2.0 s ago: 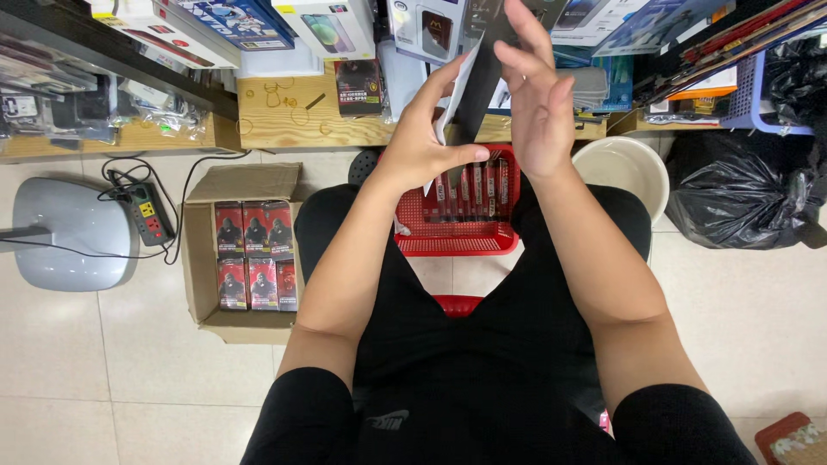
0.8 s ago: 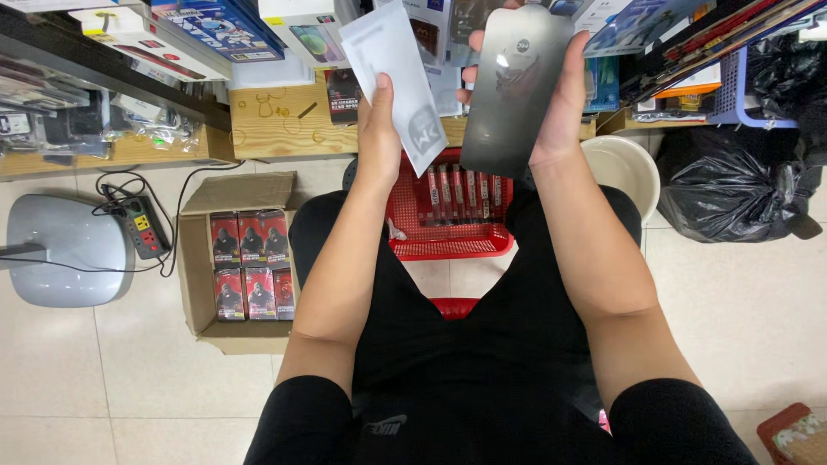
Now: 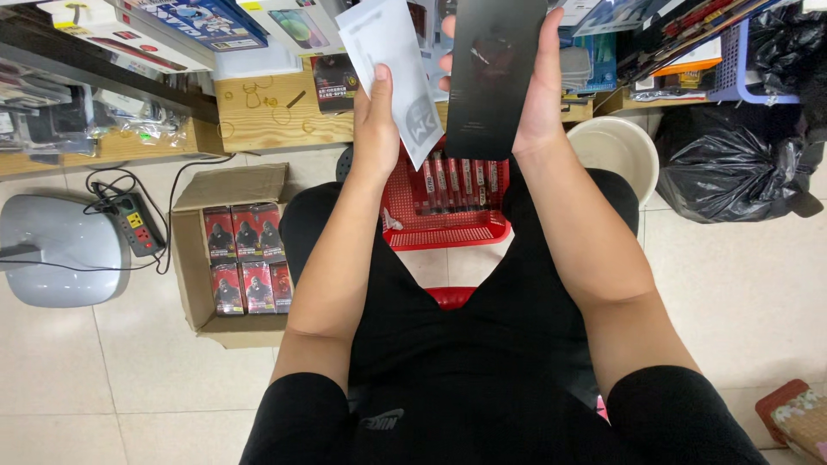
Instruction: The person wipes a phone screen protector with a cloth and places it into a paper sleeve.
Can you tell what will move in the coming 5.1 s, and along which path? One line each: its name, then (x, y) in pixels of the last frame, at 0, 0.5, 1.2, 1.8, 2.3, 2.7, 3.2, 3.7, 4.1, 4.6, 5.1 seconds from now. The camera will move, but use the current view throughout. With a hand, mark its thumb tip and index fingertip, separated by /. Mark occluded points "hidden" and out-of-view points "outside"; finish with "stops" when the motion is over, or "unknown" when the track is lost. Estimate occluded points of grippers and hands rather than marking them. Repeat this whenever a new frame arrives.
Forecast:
black screen protector with eagle logo: (494, 71) (487, 72) (485, 79) (482, 81) (472, 68) (484, 85) (465, 116) (411, 98) (403, 87) (387, 89) (390, 91)
white paper sleeve: (394, 80) (398, 81) (402, 82) (403, 81) (414, 79) (424, 104) (420, 139) (377, 110) (365, 97) (345, 100) (347, 101)
gray cleaning cloth: (575, 67) (575, 67) (575, 67) (575, 67) (575, 67) (575, 67) (575, 67) (563, 69) (559, 70) (547, 80) (492, 76)
left hand: (380, 72)/(394, 53) (383, 73)/(396, 58) (389, 74)/(407, 55) (395, 75)/(427, 66) (408, 81)/(416, 57) (426, 95)/(436, 80) (419, 94)/(499, 111) (369, 83)/(439, 67) (355, 76)/(437, 60) (337, 79)/(417, 56) (341, 84)/(423, 61)
right hand: (558, 17)/(463, 14) (547, 21)/(455, 17) (544, 15)/(450, 22) (542, 20)/(445, 29) (491, 52)/(481, 2) (530, 48)/(502, 5) (519, 56)/(463, 25) (520, 65)/(520, 72) (551, 101)/(544, 56) (548, 85)/(548, 84) (502, 48)/(494, 38)

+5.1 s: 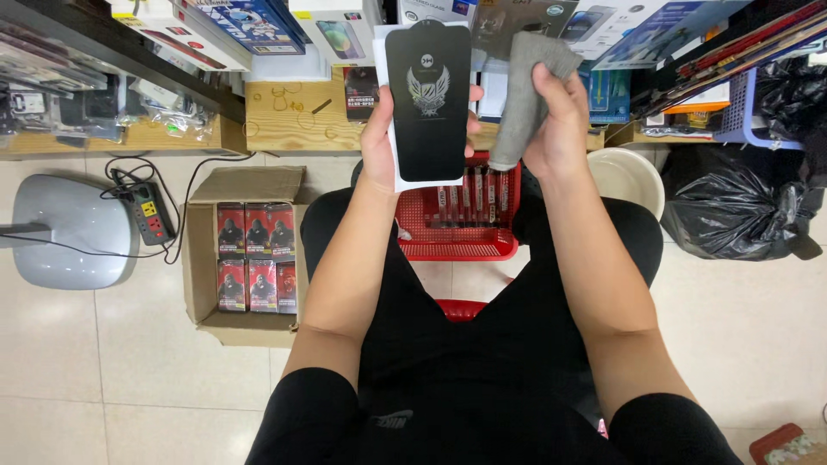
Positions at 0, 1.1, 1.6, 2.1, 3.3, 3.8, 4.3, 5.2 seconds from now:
black screen protector with eagle logo: (429, 101) (452, 108) (463, 120) (459, 135) (435, 98) (424, 88) (443, 131) (390, 73)
white paper sleeve: (389, 106) (419, 89) (441, 96) (439, 97) (398, 72) (381, 61) (413, 82) (345, 54)
gray cleaning cloth: (527, 93) (494, 84) (502, 73) (479, 92) (422, 140) (499, 93) (474, 65) (429, 124)
left hand: (386, 89)/(461, 76) (422, 105)/(452, 81) (438, 111)/(448, 92) (442, 113)/(462, 95) (402, 88)/(462, 80) (387, 73)/(446, 64) (426, 98)/(443, 73) (350, 65)/(419, 52)
right hand: (535, 71)/(527, 61) (497, 77)/(512, 80) (498, 65)/(516, 60) (480, 77)/(499, 71) (432, 129)/(433, 121) (502, 80)/(511, 87) (448, 104)/(451, 72) (394, 167)/(390, 152)

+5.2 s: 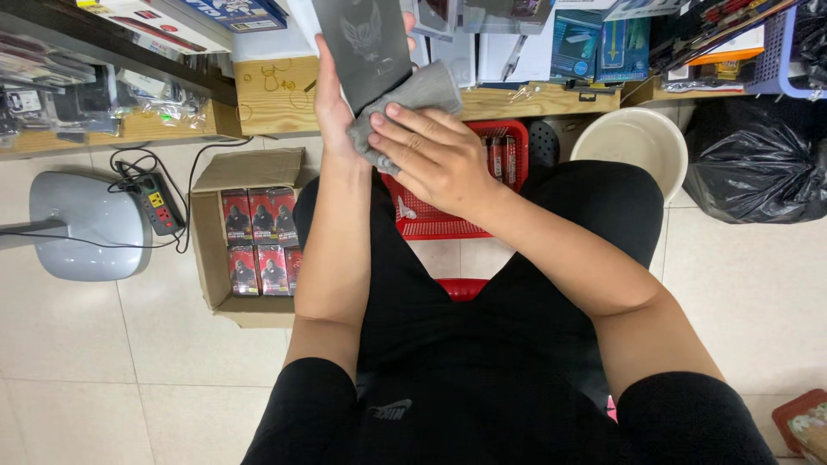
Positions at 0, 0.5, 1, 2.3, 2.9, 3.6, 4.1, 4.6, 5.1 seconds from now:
black screen protector with eagle logo: (367, 46) (385, 61) (400, 65) (370, 63) (409, 72) (456, 85) (441, 91) (408, 77) (459, 106)
white paper sleeve: (314, 28) (334, 36) (362, 47) (337, 84) (368, 53) (419, 66) (403, 64) (360, 53) (440, 74)
gray cleaning cloth: (411, 103) (490, 62) (436, 54) (408, 120) (433, 99) (451, 70) (473, 54) (442, 82) (482, 45)
left hand: (320, 41)/(399, 18) (343, 48)/(412, 20) (369, 57)/(416, 53) (317, 38)/(400, 20) (374, 63)/(442, 37) (431, 94)/(451, 65) (413, 94)/(412, 68) (373, 74)/(403, 48) (443, 94)/(452, 66)
right hand: (379, 152)/(372, 137) (517, 49)/(512, 44) (410, 110)/(390, 91) (385, 167)/(369, 167) (442, 89)/(458, 75) (464, 60)/(475, 51) (484, 38)/(497, 21) (452, 69)/(462, 58) (502, 30)/(506, 16)

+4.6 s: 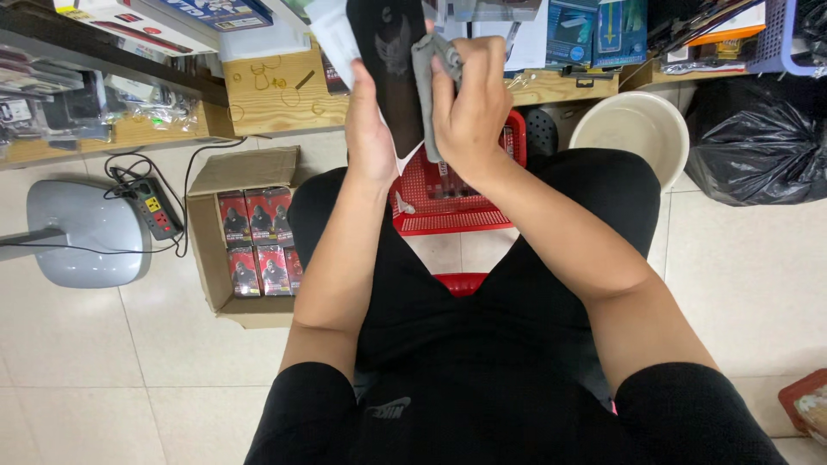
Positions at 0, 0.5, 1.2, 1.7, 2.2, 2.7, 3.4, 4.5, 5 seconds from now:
black screen protector with eagle logo: (397, 71) (451, 99) (399, 61) (371, 67) (427, 96) (353, 46) (424, 72) (525, 61) (513, 70)
white paper sleeve: (346, 49) (430, 66) (347, 39) (340, 87) (391, 51) (313, 53) (376, 73) (426, 72) (448, 100)
gray cleaning cloth: (432, 75) (471, 35) (395, 121) (452, 84) (454, 25) (403, 93) (492, 74) (554, 103) (532, 145)
left hand: (361, 70)/(391, 41) (434, 88)/(442, 57) (359, 56)/(425, 32) (313, 43)/(382, 11) (402, 52)/(437, 25) (300, 30)/(347, 1) (373, 54)/(452, 38) (399, 51)/(442, 46) (432, 74)/(474, 65)
right hand: (442, 61)/(452, 50) (491, 19)/(495, 3) (405, 108)/(412, 96) (466, 62)/(476, 65) (423, 61)/(423, 34) (384, 148)/(370, 140) (493, 20)/(482, 17) outside outside

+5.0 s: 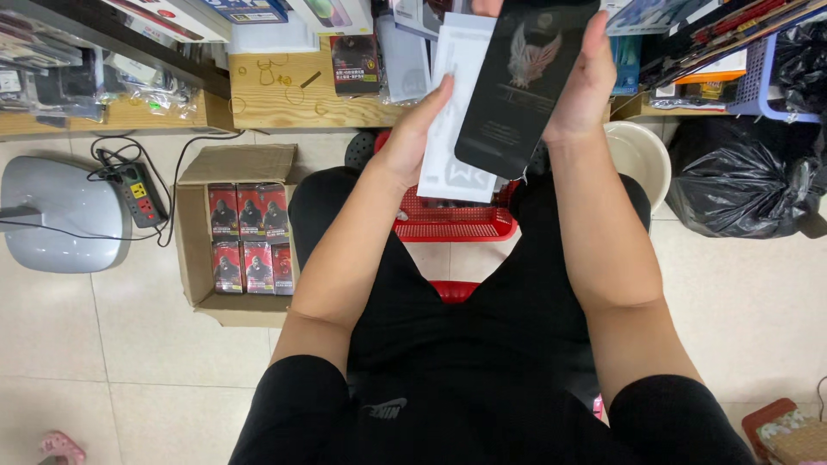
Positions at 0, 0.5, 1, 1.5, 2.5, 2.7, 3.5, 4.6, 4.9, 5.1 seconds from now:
black screen protector with eagle logo: (523, 85) (481, 108) (403, 67) (401, 69) (449, 92) (439, 92) (372, 43) (439, 90) (443, 88) (435, 100)
white paper sleeve: (457, 108) (436, 116) (364, 79) (362, 80) (430, 49) (414, 49) (333, 47) (409, 50) (408, 51) (401, 50)
gray cleaning cloth: (535, 158) (527, 173) (470, 100) (465, 76) (490, 39) (471, 35) (403, 110) (460, 23) (470, 21) (461, 35)
left hand: (446, 82)/(485, 79) (438, 81)/(512, 88) (355, 53)/(444, 48) (349, 54)/(441, 54) (427, 62)/(475, 52) (421, 66)/(445, 39) (327, 27)/(398, 12) (420, 62)/(448, 31) stops
right hand: (600, 18)/outside (531, 47)/(483, 12) (507, 31)/(493, 60) (475, 54)/(465, 46) (486, 49)/(486, 20) (474, 61)/(452, 29) (392, 155)/(372, 137) (444, 55)/(447, 18) (457, 51)/(460, 12) (434, 69)/(439, 39)

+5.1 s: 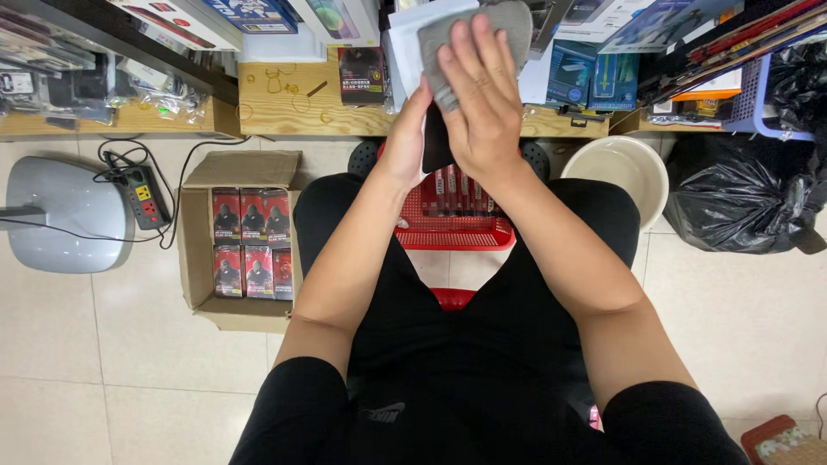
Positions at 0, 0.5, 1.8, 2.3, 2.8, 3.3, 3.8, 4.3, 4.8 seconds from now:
black screen protector with eagle logo: (441, 110) (380, 57) (457, 103) (400, 68) (441, 82) (426, 87) (389, 50) (371, 48) (401, 64)
white paper sleeve: (410, 62) (341, 65) (426, 64) (343, 40) (413, 49) (387, 41) (338, 32) (337, 61) (360, 76)
gray cleaning cloth: (468, 49) (411, 112) (462, 77) (395, 148) (509, 39) (450, 38) (427, 81) (408, 142) (514, 84)
left hand: (424, 76)/(453, 50) (330, 41)/(406, 26) (436, 87)/(464, 63) (360, 56)/(421, 36) (425, 70)/(426, 46) (406, 65)/(438, 41) (344, 32)/(416, 20) (316, 28)/(382, 3) (348, 40)/(429, 23)
right hand: (440, 80)/(447, 52) (392, 162)/(374, 145) (473, 62)/(484, 57) (404, 140)/(402, 129) (501, 54)/(508, 29) (424, 89)/(426, 55) (401, 132)/(396, 108) (423, 147)/(427, 145) (559, 36)/(528, 29)

